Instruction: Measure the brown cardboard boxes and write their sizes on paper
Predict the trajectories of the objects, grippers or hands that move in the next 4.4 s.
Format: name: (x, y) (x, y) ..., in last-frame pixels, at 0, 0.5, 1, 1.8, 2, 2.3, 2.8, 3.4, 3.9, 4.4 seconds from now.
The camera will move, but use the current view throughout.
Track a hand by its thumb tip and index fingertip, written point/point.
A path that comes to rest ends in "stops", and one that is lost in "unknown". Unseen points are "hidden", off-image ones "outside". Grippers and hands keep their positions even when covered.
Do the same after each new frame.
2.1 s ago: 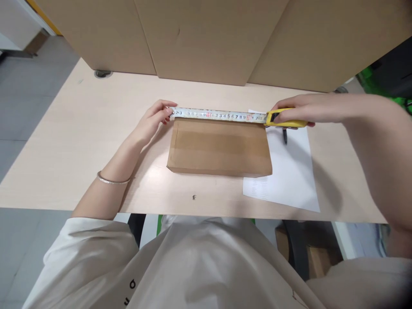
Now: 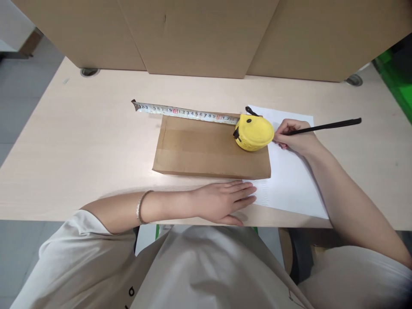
brown cardboard box: (211, 146) (211, 146) (211, 146) (211, 146) (211, 146) (211, 146) (211, 146) (211, 146) (215, 143) (202, 142)
yellow tape measure: (254, 132) (254, 132) (254, 132) (254, 132) (254, 132) (254, 132) (254, 132) (287, 121) (291, 139) (263, 100)
black pen: (320, 128) (318, 126) (319, 129) (320, 128) (315, 122) (283, 118) (293, 125) stops
left hand: (243, 228)/(252, 199) (242, 227)/(252, 198) (242, 227)/(252, 198) (244, 227)/(251, 198) (243, 227)/(252, 198) (243, 226)/(252, 197) (247, 228)/(252, 197) (193, 208)/(204, 200) (158, 131)/(172, 135) (201, 211)/(167, 136)
right hand: (266, 137)/(281, 137) (270, 139)/(283, 135) (269, 140)/(280, 137) (270, 139)/(279, 138) (272, 140)/(280, 138) (281, 131)/(288, 146) (287, 115)/(287, 111) (276, 115)/(274, 122) (287, 120)/(282, 127) (280, 53)/(248, 80)

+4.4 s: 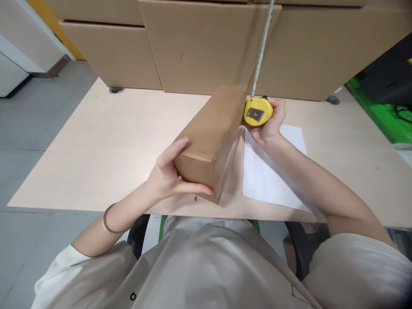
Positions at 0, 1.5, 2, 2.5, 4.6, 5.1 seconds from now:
brown cardboard box: (211, 142) (228, 140) (228, 140) (228, 140) (212, 140) (211, 145)
yellow tape measure: (258, 112) (342, 96) (325, 85) (265, 86) (281, 123) (271, 131)
left hand: (210, 197)/(186, 135) (212, 82)/(204, 86) (218, 84)/(209, 91) (223, 83)/(222, 92) (169, 119)/(179, 120) (174, 126)/(176, 136)
right hand: (267, 80)/(246, 97) (323, 69)/(315, 91) (299, 72)/(296, 97) (238, 84)/(241, 98) (267, 102)/(266, 116) (252, 116)/(253, 128)

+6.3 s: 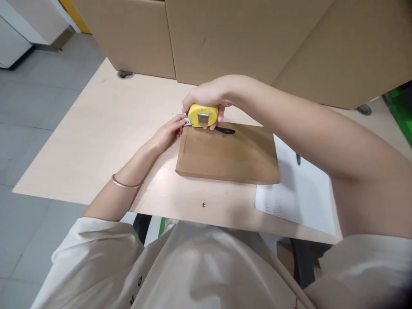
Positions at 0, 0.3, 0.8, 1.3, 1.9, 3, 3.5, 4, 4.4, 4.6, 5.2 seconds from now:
brown cardboard box: (228, 154) (228, 154) (228, 154) (228, 154) (228, 154) (229, 165) (237, 165) stops
yellow tape measure: (203, 116) (204, 117) (305, 128) (296, 132) (296, 132) (257, 107) (287, 119) (318, 131) (278, 124) (277, 123) (262, 122)
right hand: (181, 115)/(192, 127) (183, 116)/(194, 127) (285, 119)/(281, 137) (275, 124)/(278, 140) (281, 125)/(279, 140) (235, 98)/(241, 112) unknown

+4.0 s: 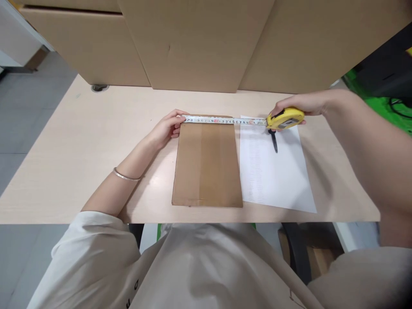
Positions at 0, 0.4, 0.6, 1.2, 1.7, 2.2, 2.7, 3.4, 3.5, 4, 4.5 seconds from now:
yellow tape measure: (285, 119) (250, 118) (249, 117) (235, 118) (224, 118) (217, 122) stops
black pen: (274, 140) (274, 140) (274, 140) (274, 140) (274, 140) (274, 140) (267, 124) (288, 132) stops
left hand: (187, 121)/(188, 118) (188, 120)/(187, 118) (188, 119)/(187, 118) (191, 114)/(190, 115) (235, 204)/(223, 205) (229, 199)/(241, 185) (255, 241)/(262, 212) (241, 215)/(255, 204) stops
right hand: (264, 118)/(267, 129) (230, 115)/(238, 128) (222, 118)/(234, 129) unknown

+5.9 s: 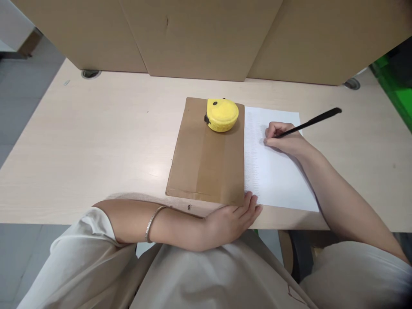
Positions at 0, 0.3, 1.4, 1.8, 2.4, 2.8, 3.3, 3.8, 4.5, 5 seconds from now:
brown cardboard box: (209, 150) (209, 150) (209, 150) (209, 150) (200, 141) (225, 151) (230, 154) stops
yellow tape measure: (222, 115) (222, 115) (225, 110) (254, 134) (242, 134) (260, 126) (309, 88) (292, 78) (290, 72) (276, 72)
black pen: (305, 124) (279, 120) (254, 134) stops
left hand: (245, 221)/(261, 208) (244, 220)/(259, 209) (246, 240)/(256, 224) (182, 144)/(184, 138) unknown
right hand: (252, 140)/(274, 139) (257, 131)/(279, 141) (215, 126)/(227, 107) (249, 133)/(241, 133) (246, 120)/(229, 130) (249, 130)/(244, 127) (299, 92)/(279, 81) (262, 73)/(264, 92) (249, 50)/(252, 65) (249, 61)/(250, 71)

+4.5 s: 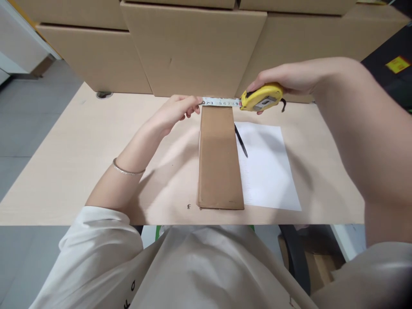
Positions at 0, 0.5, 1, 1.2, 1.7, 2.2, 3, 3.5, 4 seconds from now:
brown cardboard box: (220, 156) (220, 156) (221, 155) (198, 150) (204, 152) (209, 164) stops
yellow tape measure: (262, 97) (253, 96) (255, 100) (263, 103) (268, 109) (239, 121) (218, 116) (253, 118) (250, 123)
right hand: (231, 83)/(234, 92) (233, 88)/(234, 96) (235, 90)/(239, 99) (251, 90)/(248, 100) (250, 92)/(248, 104) (216, 118)/(221, 120) (200, 117)/(206, 121) (232, 114)/(238, 124) unknown

